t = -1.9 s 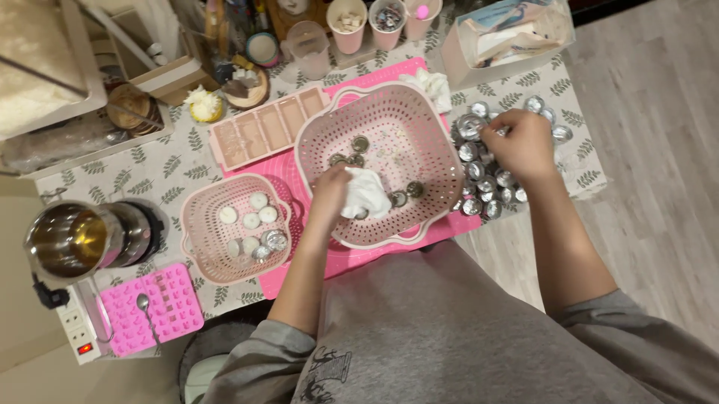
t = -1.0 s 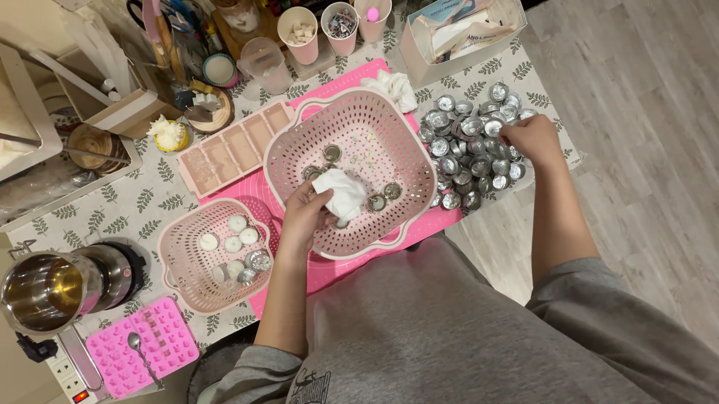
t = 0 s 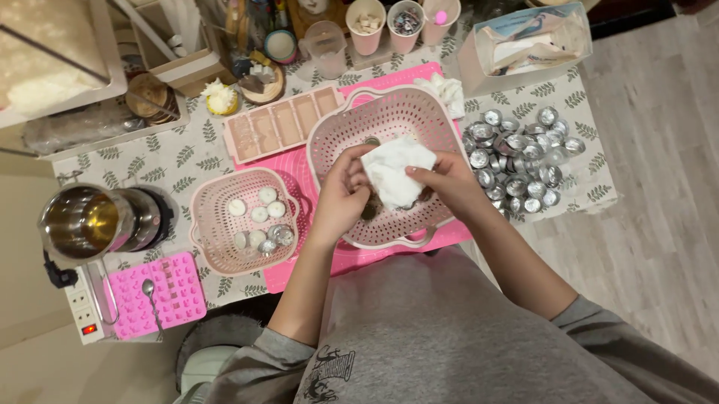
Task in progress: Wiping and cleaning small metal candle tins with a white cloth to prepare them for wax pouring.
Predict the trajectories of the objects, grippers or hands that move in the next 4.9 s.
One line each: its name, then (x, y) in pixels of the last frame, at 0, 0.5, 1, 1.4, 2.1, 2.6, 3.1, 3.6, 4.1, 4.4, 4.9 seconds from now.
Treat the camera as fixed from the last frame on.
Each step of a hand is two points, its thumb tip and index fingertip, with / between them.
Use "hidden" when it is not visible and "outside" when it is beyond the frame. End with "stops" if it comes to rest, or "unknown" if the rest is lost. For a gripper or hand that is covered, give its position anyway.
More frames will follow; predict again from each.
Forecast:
white cloth: (398, 171) (405, 149) (399, 175) (387, 172) (373, 171) (378, 173) (344, 177) (335, 176) (337, 176) (337, 177) (378, 163)
small silver candle tin: (282, 236) (282, 236) (282, 236) (282, 236) (282, 236) (282, 236) (280, 238) (279, 240) (275, 243) (271, 209) (350, 170)
left hand: (368, 192)/(375, 151) (397, 179)/(381, 153) (384, 192)/(376, 161) (367, 175)/(364, 156) (362, 177)/(354, 169) (361, 173)/(354, 161) (277, 207)/(269, 207) (281, 251)/(278, 233) (266, 246)/(271, 233) (265, 209)/(266, 203) (349, 184)/(346, 154)
right hand: (410, 171)/(406, 173) (408, 163)/(401, 164) (394, 184)/(379, 152) (392, 162)/(388, 155) (410, 126)/(376, 126) (379, 160)/(362, 156) (342, 170)/(335, 171) (330, 174)/(326, 173) (331, 173)/(328, 173) (332, 173)/(325, 170) (375, 158)/(369, 158)

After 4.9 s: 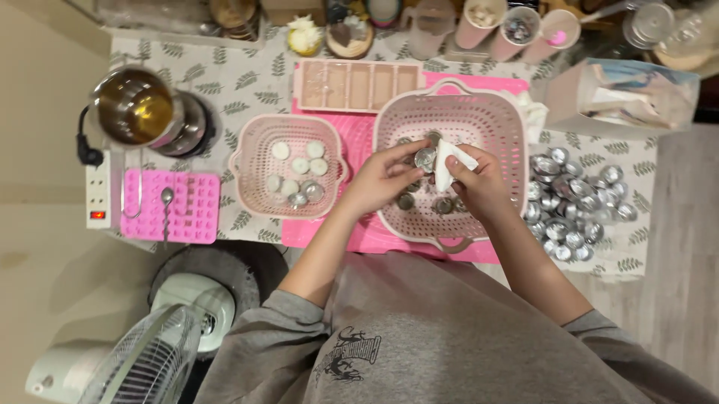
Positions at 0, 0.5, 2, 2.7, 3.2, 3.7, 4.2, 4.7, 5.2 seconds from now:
white cloth: (451, 164) (512, 172) (461, 166) (449, 191) (451, 158) (460, 190) (459, 163) (465, 192) (471, 171)
small silver candle tin: (426, 160) (464, 154) (449, 169) (444, 173) (442, 159) (450, 168) hidden hidden hidden
left hand: (419, 173)/(427, 144) (461, 160)/(474, 127) (448, 148)/(452, 156) (438, 162)/(444, 160) (452, 127)/(477, 139) (453, 168)/(471, 166) (459, 125)/(489, 145) (463, 170)/(498, 167) (475, 145)/(498, 152)
right hand: (450, 158)/(443, 155) (512, 170)/(508, 167) (472, 191)/(452, 167) (452, 186)/(448, 192) (461, 178)/(447, 159) (463, 175)/(459, 184) (473, 187)/(455, 168) (470, 186)/(470, 191) (469, 186)/(461, 172)

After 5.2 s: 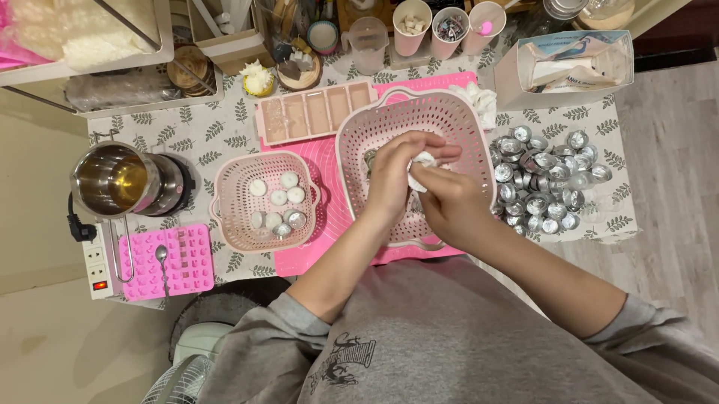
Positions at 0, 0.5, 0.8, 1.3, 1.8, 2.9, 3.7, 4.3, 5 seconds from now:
white cloth: (420, 169) (435, 188) (426, 173) (422, 202) (421, 199) (432, 167) (409, 187) (428, 170) (424, 180)
small silver candle tin: hidden hidden hidden hidden hidden (400, 166) (404, 167) (388, 159) (400, 165)
left hand: (418, 144)/(442, 144) (423, 166)/(449, 142) (426, 146)/(442, 145) (409, 175)/(434, 186) (401, 165)/(420, 172) (389, 133)/(410, 156) (379, 134)/(401, 156) (368, 137)/(398, 157) (382, 141)/(405, 159)
right hand: (423, 184)/(410, 172) (436, 183)/(424, 188) (424, 192)/(412, 182) (430, 194)/(441, 205) (432, 195)/(430, 205) (439, 183)/(427, 166) (411, 182)/(404, 177) (440, 172)/(427, 159) (405, 172)/(405, 159)

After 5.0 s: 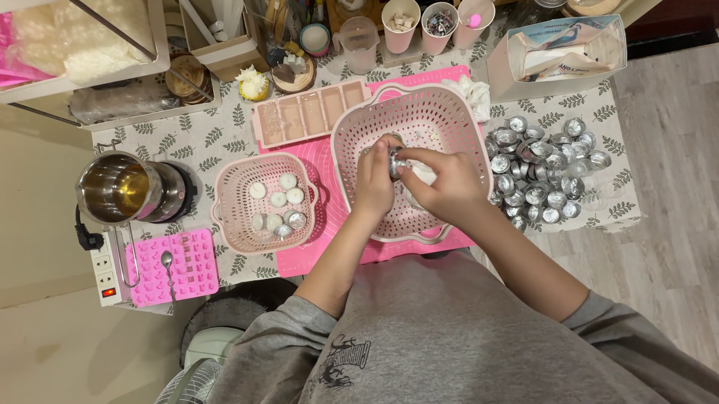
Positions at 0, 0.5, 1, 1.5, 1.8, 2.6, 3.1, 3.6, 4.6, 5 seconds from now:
white cloth: (420, 178) (417, 168) (426, 171) (450, 162) (465, 171) (422, 150) (420, 163) (411, 197) (441, 122) (442, 121)
small silver candle tin: (397, 164) (395, 156) (390, 158) (394, 153) (401, 170) hidden hidden (399, 175) (404, 156) (407, 141)
left hand: (376, 141)/(401, 158) (387, 153)/(403, 148) (375, 147)/(396, 146) (404, 155)/(392, 138) (414, 178)/(404, 158) (387, 139)/(409, 148) (396, 143)/(404, 152) (389, 158)/(399, 175) (380, 152)/(408, 135) (389, 149)/(399, 124)
right hand: (401, 171)/(401, 158) (400, 163)/(399, 155) (406, 166)/(405, 156) (438, 144)/(435, 137) (470, 144)/(461, 142) (439, 176)/(415, 159) (434, 181)/(412, 160) (405, 184)/(398, 191) (459, 137)/(448, 125) (448, 151)/(444, 124)

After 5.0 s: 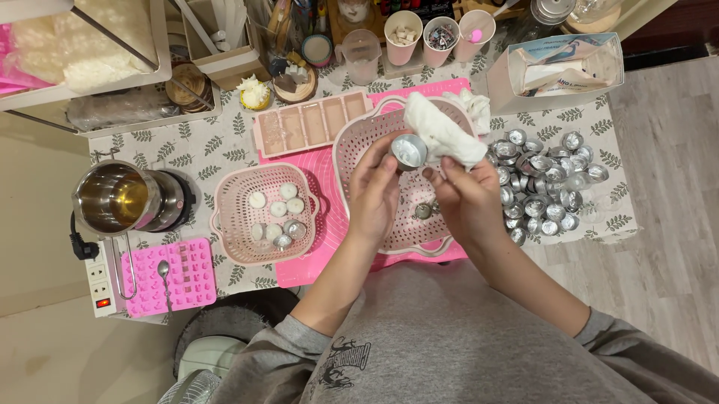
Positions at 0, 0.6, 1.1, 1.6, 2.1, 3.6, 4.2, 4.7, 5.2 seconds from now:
white cloth: (443, 132) (449, 126) (450, 169) (442, 183) (425, 187) (415, 160) (413, 163) (405, 173) (403, 177)
small silver candle tin: (408, 151) (417, 168) (422, 169) (432, 171) (413, 178) (416, 131) (411, 131) (406, 141) (407, 142)
left hand: (390, 160)/(400, 135) (406, 174)/(412, 148) (413, 178)/(415, 151) (433, 184)/(426, 154) (422, 184)/(411, 174) (404, 138)/(398, 140) (406, 130)/(395, 141) (399, 142)/(389, 150) (393, 149)/(389, 149)
right hand: (448, 162)/(444, 135) (444, 149)/(437, 133) (447, 157)/(435, 142) (432, 176)/(427, 173) (431, 177)/(429, 167) (422, 144)/(414, 153) (416, 144)/(408, 159) (409, 152)/(405, 172) (408, 154)/(403, 174)

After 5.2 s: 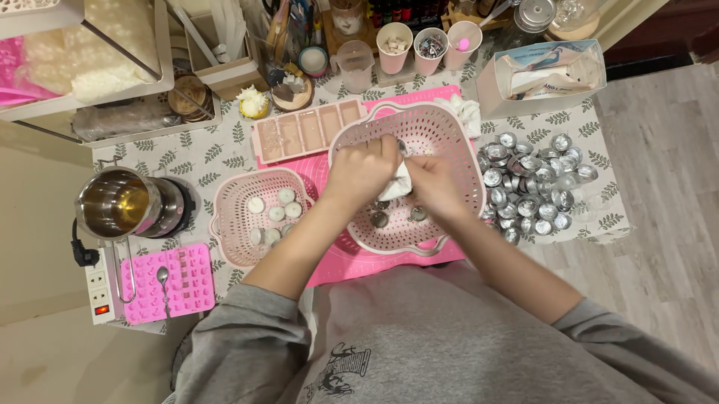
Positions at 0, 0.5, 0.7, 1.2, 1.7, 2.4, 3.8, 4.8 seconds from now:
white cloth: (397, 183) (398, 178) (388, 180) (388, 180) (385, 178) (422, 203) (430, 203) (460, 188)
small silver candle tin: (400, 148) (397, 151) (385, 151) (388, 154) (380, 150) (398, 170) (405, 180) hidden
left hand: (387, 155)/(382, 155) (380, 155)/(375, 156) (378, 149)/(369, 155) (371, 160)/(369, 158) (369, 147)/(362, 157) (386, 158)/(377, 169) (406, 195)/(401, 153) (368, 180)/(368, 177)
right hand: (402, 160)/(397, 180) (401, 161)/(404, 179) (388, 159)/(387, 178) (388, 156)/(385, 176) (391, 170)/(398, 179) (416, 177)/(418, 175) (429, 177)/(432, 168) (457, 168)/(469, 167)

